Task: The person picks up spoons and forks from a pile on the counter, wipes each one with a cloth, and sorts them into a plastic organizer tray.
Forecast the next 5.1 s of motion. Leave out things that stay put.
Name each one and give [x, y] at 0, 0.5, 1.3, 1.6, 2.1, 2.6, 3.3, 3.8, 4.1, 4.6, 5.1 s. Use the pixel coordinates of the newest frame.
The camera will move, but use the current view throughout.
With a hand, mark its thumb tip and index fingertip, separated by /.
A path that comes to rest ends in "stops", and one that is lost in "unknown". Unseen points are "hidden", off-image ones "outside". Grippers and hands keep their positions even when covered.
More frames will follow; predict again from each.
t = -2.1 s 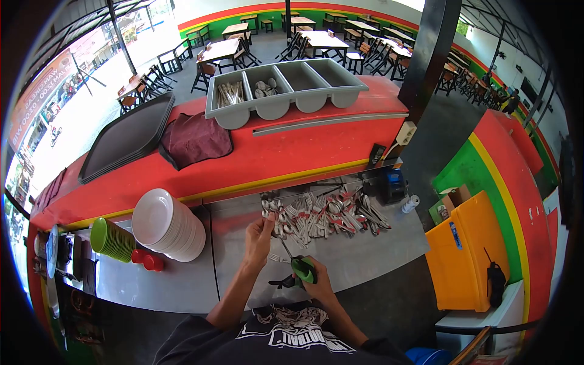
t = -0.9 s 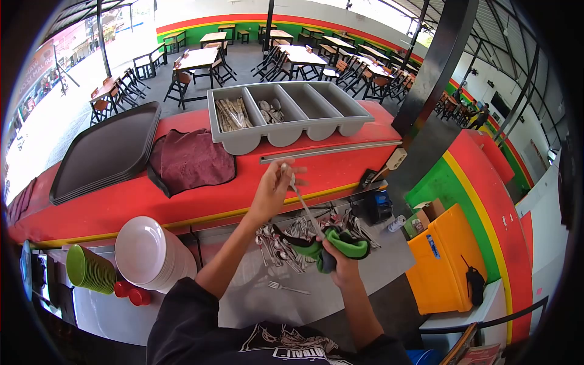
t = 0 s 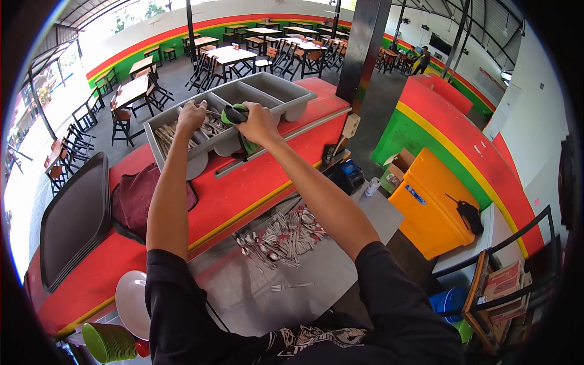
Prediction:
green and grey cloth: [237, 120] [252, 125] [339, 272] [353, 270] [367, 266] [352, 266] [327, 305] [315, 343] [305, 358] [310, 355] [312, 363]
metal spoon: hidden hidden hidden hidden [268, 259] [334, 282] [320, 327] [315, 354] outside outside outside
left hand: [206, 101]/[200, 108] [200, 94]/[194, 101] [292, 280]/[288, 283] [277, 255]/[267, 257] [273, 256]/[269, 257] [329, 267]/[327, 267] [324, 326]/[317, 324] [317, 358]/[315, 357] outside outside outside
right hand: [239, 122]/[240, 111] [243, 124]/[248, 112] [334, 274]/[331, 272] [348, 270]/[345, 269] [363, 266]/[359, 265] [350, 266]/[343, 264] [319, 309]/[319, 304] [310, 348]/[308, 342] [301, 362]/[299, 355] [306, 354]/[305, 350] outside

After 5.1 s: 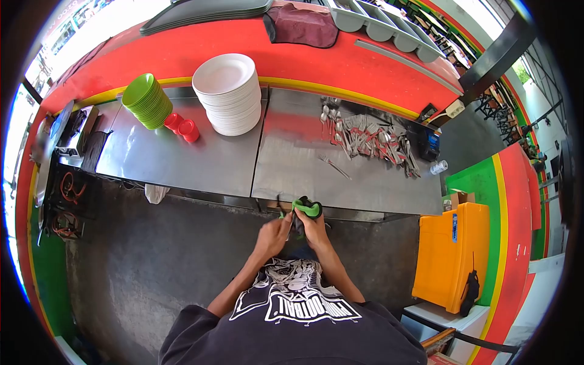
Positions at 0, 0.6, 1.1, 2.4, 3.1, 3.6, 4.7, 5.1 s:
green and grey cloth: [306, 210] [299, 223] [303, 228] [376, 168] [387, 153] [402, 143] [373, 147] [378, 130]
metal spoon: [292, 219] [292, 215] [291, 205] [364, 184] [379, 166] [381, 156] [368, 132] [370, 99]
left hand: [284, 218]/[284, 226] [289, 206]/[292, 207] [287, 184]/[291, 190] [367, 173]/[363, 164] [382, 164]/[380, 168] [380, 163]/[379, 168] [369, 124]/[367, 127] [373, 91]/[369, 89]
right hand: [296, 209]/[294, 205] [290, 221]/[291, 211] [298, 228]/[299, 221] [372, 168]/[374, 157] [389, 158]/[393, 145] [400, 144]/[399, 139] [371, 142]/[365, 138] [379, 128]/[379, 118]

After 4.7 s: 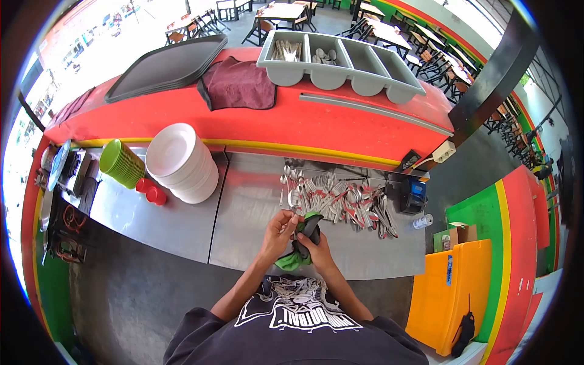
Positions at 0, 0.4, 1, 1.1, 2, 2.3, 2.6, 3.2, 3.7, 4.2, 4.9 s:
green and grey cloth: [304, 240] [306, 224] [337, 86] [331, 70] [327, 53] [339, 61] [299, 198] [285, 241] [288, 249] [280, 243] [297, 252]
metal spoon: [297, 224] [296, 188] [324, 54] [326, 54] [325, 48] hidden hidden hidden hidden hidden hidden
metal spoon: [283, 188] [283, 188] [283, 188] [283, 188] [283, 188] [283, 188] [283, 188] [283, 188] [278, 189] [263, 222] [285, 262]
left hand: [296, 217]/[297, 218] [296, 179]/[296, 172] [322, 51]/[328, 49] [324, 43]/[330, 43] [329, 44]/[326, 48] [312, 53]/[316, 55] [283, 197]/[287, 195] [282, 198]/[275, 194] [276, 197]/[271, 196] [259, 237]/[262, 234] [280, 266]/[282, 270]
right hand: [299, 236]/[298, 228] [307, 222]/[310, 208] [342, 93]/[354, 74] [338, 76]/[344, 57] [332, 56]/[340, 48] [344, 64]/[353, 56] [300, 195]/[307, 189] [286, 237]/[292, 230] [291, 243]/[296, 238] [285, 235]/[288, 233] [298, 249]/[301, 245]

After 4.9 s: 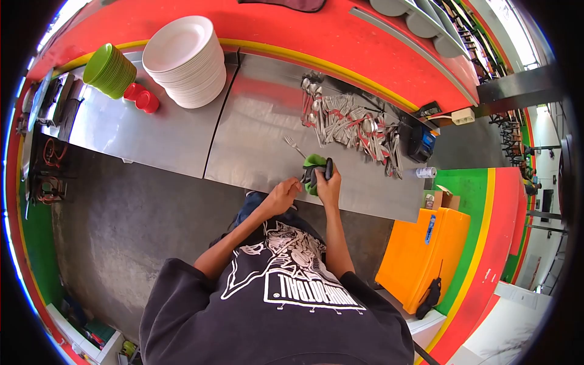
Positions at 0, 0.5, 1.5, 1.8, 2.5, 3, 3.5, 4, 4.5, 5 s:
green and grey cloth: [316, 172] [329, 206] [358, 221] [359, 227] [363, 225] [358, 225] [350, 232] [354, 231] [338, 236] [339, 233]
metal spoon: [302, 181] [321, 217] [352, 222] [351, 230] [348, 231] [349, 243] [350, 234] [360, 235] [337, 235] [335, 232]
left hand: [298, 185]/[298, 190] [318, 214]/[319, 218] [340, 227]/[341, 237] [343, 230]/[340, 242] [339, 234]/[334, 247] [348, 245]/[337, 254] [339, 240]/[336, 252] [351, 253]/[345, 249] [335, 230]/[331, 230] [333, 226]/[323, 224]
right hand: [318, 168]/[321, 164] [334, 210]/[338, 195] [366, 216]/[354, 205] [361, 218]/[356, 213] [371, 220]/[358, 212] [363, 216]/[356, 221] [362, 234]/[350, 227] [360, 230]/[355, 223] [332, 240]/[332, 229] [334, 237]/[334, 228]

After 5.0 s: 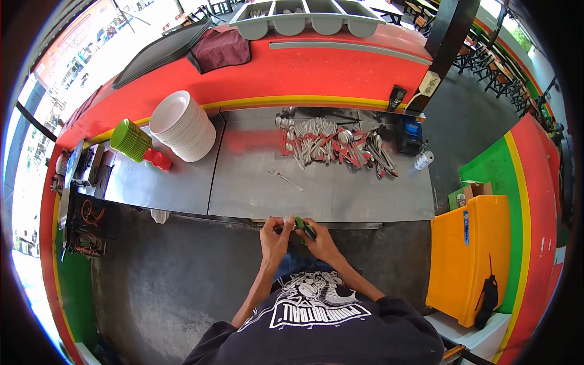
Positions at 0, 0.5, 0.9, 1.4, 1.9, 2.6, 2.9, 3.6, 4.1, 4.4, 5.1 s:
green and grey cloth: [304, 228] [307, 232] [317, 227] [326, 235] [308, 204] [280, 53] [290, 17] [289, 5] [283, 28] [293, 187] [345, 177]
metal spoon: [294, 224] [293, 225] [299, 219] [289, 202] [287, 163] [268, 34] [281, 9] [282, 5] hidden hidden hidden
left hand: [292, 219]/[287, 222] [286, 215]/[287, 223] [292, 206]/[293, 215] [270, 177]/[280, 183] [279, 150]/[288, 153] [262, 19]/[269, 21] outside/[276, 0] outside/[285, 2] [253, 26]/[260, 31] [267, 171]/[265, 174] [292, 164]/[285, 164]
right hand: [298, 232]/[299, 224] [306, 235]/[307, 227] [316, 235]/[319, 227] [333, 227]/[325, 222] [303, 204]/[304, 196] [271, 46]/[278, 48] [279, 12]/[289, 12] [283, 8]/[292, 5] [280, 26]/[289, 25] [293, 174]/[296, 180] [344, 170]/[344, 170]

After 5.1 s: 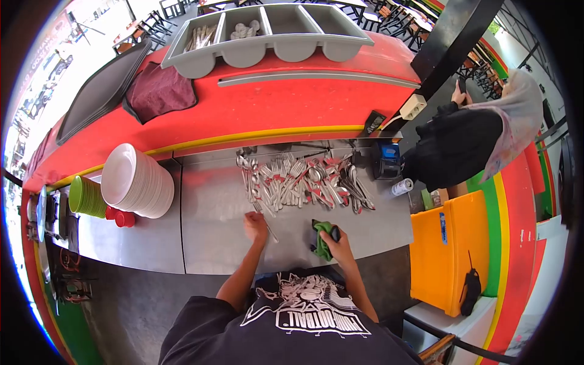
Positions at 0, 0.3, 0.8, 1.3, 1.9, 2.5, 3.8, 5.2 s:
green and grey cloth: [324, 238] [345, 240] [363, 240] [335, 233] [297, 257] [272, 258] [262, 237] [235, 256]
metal spoon: hidden hidden [249, 185] [319, 239] [283, 259] [259, 260] [237, 230] [223, 232]
left hand: [262, 212]/[254, 212] [256, 193]/[248, 191] [251, 187]/[247, 188] [318, 233]/[323, 229] [283, 259]/[284, 259] [256, 262]/[258, 263] [235, 240]/[239, 243] [214, 214]/[218, 217]
right hand: [322, 232]/[322, 229] [344, 233]/[342, 231] [362, 234]/[359, 232] [335, 242]/[337, 231] [294, 255]/[298, 242] [271, 253]/[276, 245] [267, 226]/[267, 221] [227, 249]/[234, 247]

